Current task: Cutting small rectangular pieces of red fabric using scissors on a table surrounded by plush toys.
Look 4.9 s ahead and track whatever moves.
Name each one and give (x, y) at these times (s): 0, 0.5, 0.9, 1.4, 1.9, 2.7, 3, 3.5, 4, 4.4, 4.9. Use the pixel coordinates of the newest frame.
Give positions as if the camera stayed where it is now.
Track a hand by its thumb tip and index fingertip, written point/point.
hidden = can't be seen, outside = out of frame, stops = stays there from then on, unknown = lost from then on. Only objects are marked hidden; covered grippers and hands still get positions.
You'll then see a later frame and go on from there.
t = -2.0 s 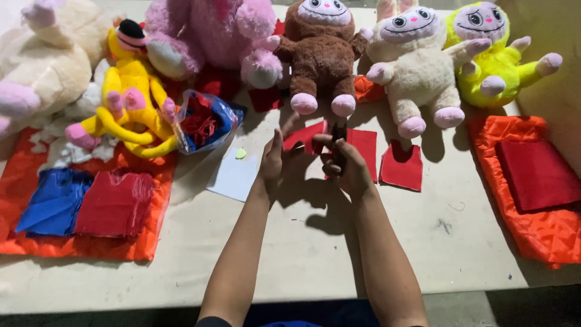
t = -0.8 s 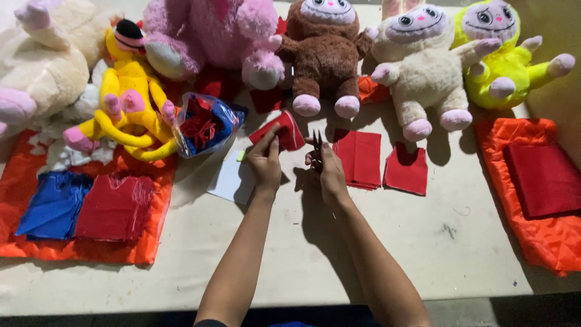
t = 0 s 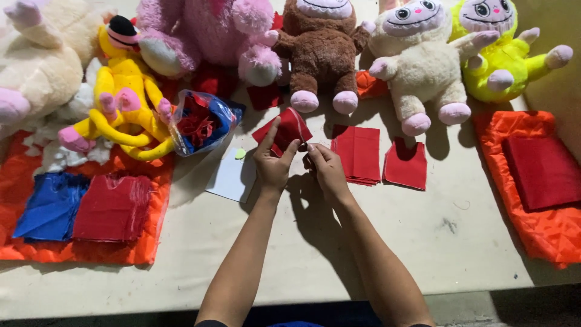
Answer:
red fabric piece with chalk outline: (283, 132) (286, 133) (285, 134) (286, 134) (290, 134) (297, 138) (299, 139) (301, 135) (303, 135) stops
small black scissors: (307, 151) (308, 149) (307, 149) (308, 148) (312, 148) (318, 149) (320, 148) (325, 144) (328, 142) stops
left hand: (300, 141)/(278, 117) (300, 142)/(290, 125) (297, 141)/(279, 120) (299, 142)/(280, 121) (303, 144)/(282, 121) (312, 149)/(290, 125) (314, 150)/(292, 124) (317, 153)/(297, 126) (322, 155)/(301, 124) (322, 159)/(303, 126) (323, 162)/(308, 127)
right hand: (309, 145)/(299, 148) (311, 145)/(305, 141) (309, 145)/(304, 147) (309, 145)/(305, 148) (312, 142)/(314, 142) (318, 140)/(322, 141) (320, 139)/(325, 141) (325, 137)/(331, 141) (328, 136)/(335, 141) (331, 135)/(336, 141) (335, 135)/(339, 141)

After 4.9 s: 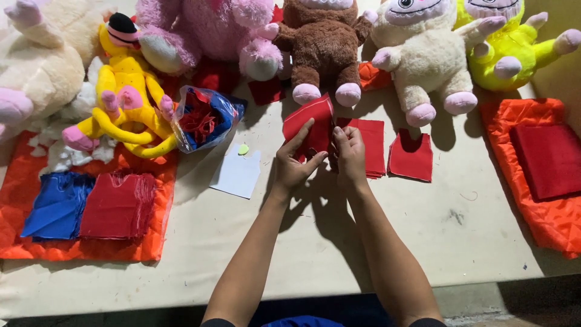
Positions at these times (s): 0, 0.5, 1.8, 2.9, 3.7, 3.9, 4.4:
red fabric piece with chalk outline: (310, 127) (311, 127) (315, 130) (321, 134) (322, 137) (321, 138) (299, 131)
small black scissors: (335, 134) (337, 133) (340, 132) (346, 131) (349, 131) (348, 130) (357, 133)
left hand: (327, 156)/(311, 121) (327, 154)/(310, 119) (332, 159)/(314, 120) (333, 164)/(322, 122) (332, 168)/(327, 126) (330, 169)/(325, 126) (304, 161)/(297, 119)
right hand: (338, 128)/(342, 134) (338, 126)/(342, 136) (340, 125)/(344, 135) (348, 123)/(350, 133) stops

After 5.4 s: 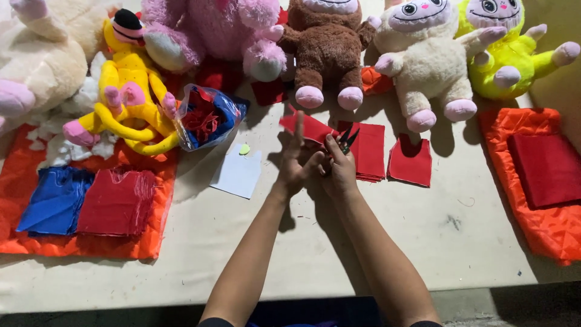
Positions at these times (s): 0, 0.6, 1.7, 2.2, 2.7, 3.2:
red fabric piece with chalk outline: (309, 128) (299, 129) (289, 124) stops
small black scissors: (344, 142) (341, 139) (311, 147) stops
left hand: (333, 157)/(306, 112) (310, 143)/(299, 117) (302, 138)/(289, 116) stops
right hand: (324, 132)/(332, 140) (326, 133)/(322, 134) (315, 139)/(304, 155) (314, 139)/(304, 155) (315, 138)/(305, 153) (316, 140)/(309, 158)

